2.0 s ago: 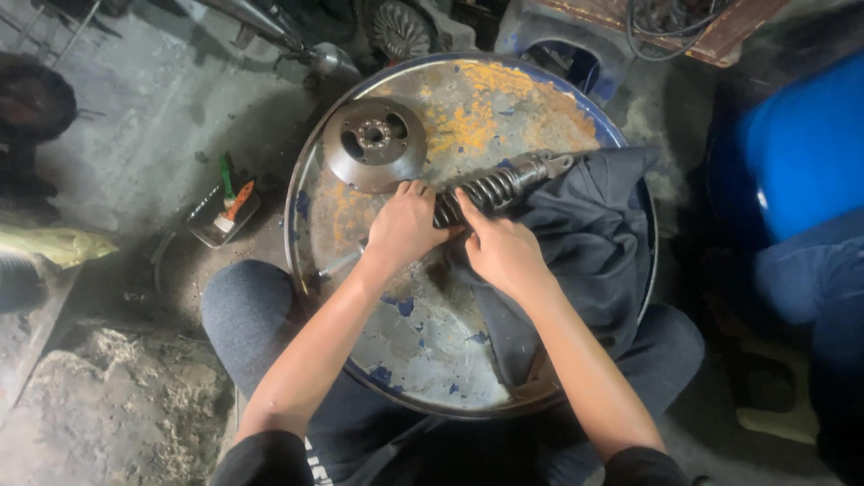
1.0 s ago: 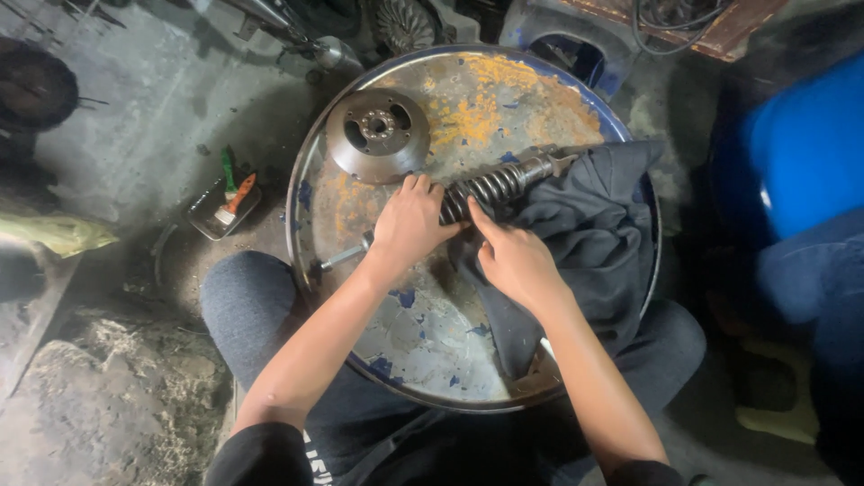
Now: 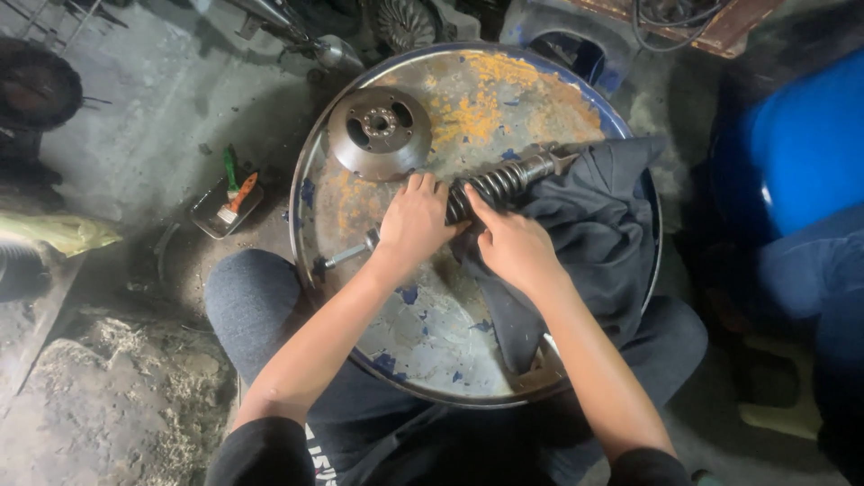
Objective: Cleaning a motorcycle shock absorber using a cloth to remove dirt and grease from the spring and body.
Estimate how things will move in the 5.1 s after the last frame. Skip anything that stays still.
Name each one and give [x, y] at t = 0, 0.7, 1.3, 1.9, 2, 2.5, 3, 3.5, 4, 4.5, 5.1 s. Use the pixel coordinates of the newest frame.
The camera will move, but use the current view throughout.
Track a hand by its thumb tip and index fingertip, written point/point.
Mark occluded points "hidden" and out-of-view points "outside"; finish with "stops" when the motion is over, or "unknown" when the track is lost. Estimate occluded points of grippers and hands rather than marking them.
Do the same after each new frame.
right hand: [489, 236]/[465, 190] [493, 246]/[470, 200] [488, 240]/[468, 190] [489, 236]/[466, 189] [493, 239]/[468, 192] [481, 224]/[459, 184] [479, 227]/[461, 185] [476, 217]/[454, 177] [485, 230]/[463, 182] stops

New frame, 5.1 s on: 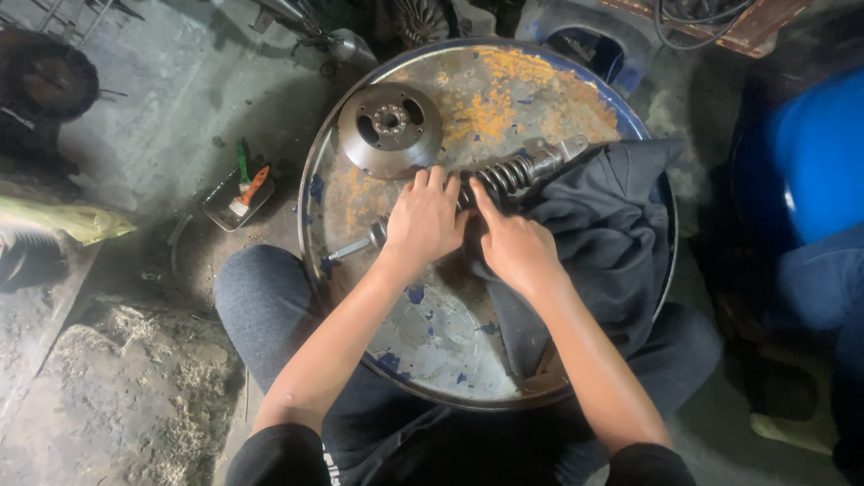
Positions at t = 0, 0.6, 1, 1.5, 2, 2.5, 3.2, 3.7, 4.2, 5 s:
right hand: [493, 237]/[470, 186] [495, 235]/[471, 184] [493, 221]/[470, 178] [496, 233]/[471, 182] [501, 242]/[476, 191] [491, 228]/[469, 178] [499, 232]/[472, 180] [498, 218]/[469, 176] [503, 238]/[482, 188] [493, 229]/[474, 178]

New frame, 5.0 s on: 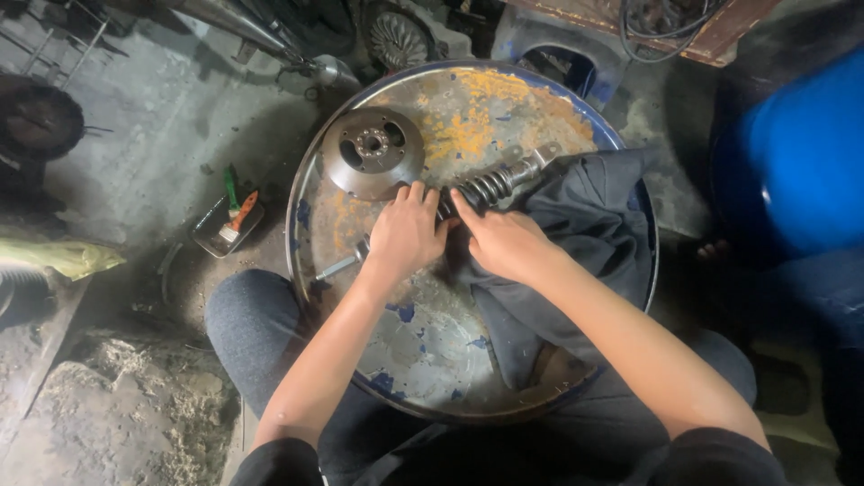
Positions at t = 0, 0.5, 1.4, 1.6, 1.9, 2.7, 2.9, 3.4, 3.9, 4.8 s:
right hand: [476, 246]/[455, 197] [481, 249]/[456, 205] [478, 244]/[455, 201] [484, 247]/[460, 208] [477, 241]/[454, 200] [479, 241]/[460, 204] [477, 240]/[458, 201] [479, 238]/[455, 197] [473, 236]/[455, 196] [486, 230]/[456, 196]

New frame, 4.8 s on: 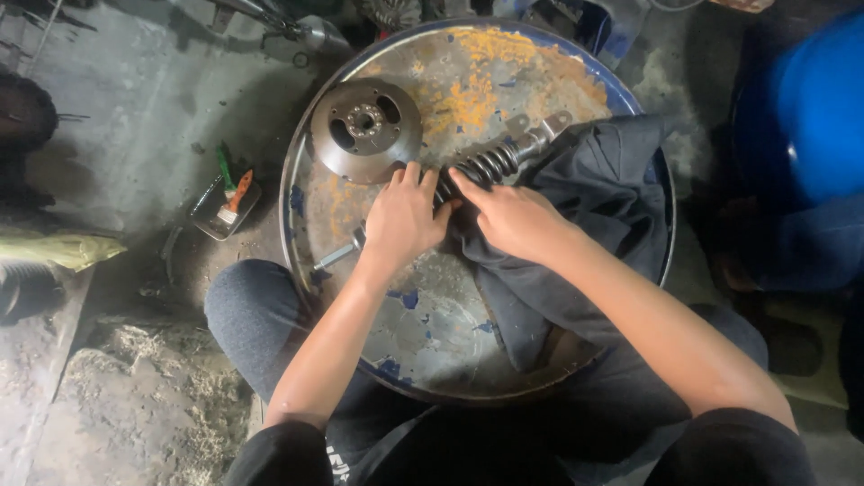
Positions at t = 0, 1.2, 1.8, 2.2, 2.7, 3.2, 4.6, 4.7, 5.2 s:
left hand: [450, 211]/[432, 181] [453, 209]/[432, 180] [454, 210]/[433, 178] [452, 209]/[433, 178] [451, 212]/[434, 180] [453, 213]/[433, 180] [460, 221]/[437, 184] [464, 222]/[438, 184] [456, 225]/[437, 184]
right hand: [489, 215]/[455, 178] [492, 230]/[455, 183] [490, 236]/[458, 188] [483, 228]/[454, 176] [485, 224]/[452, 174] [489, 228]/[457, 179] [496, 240]/[467, 199] stops

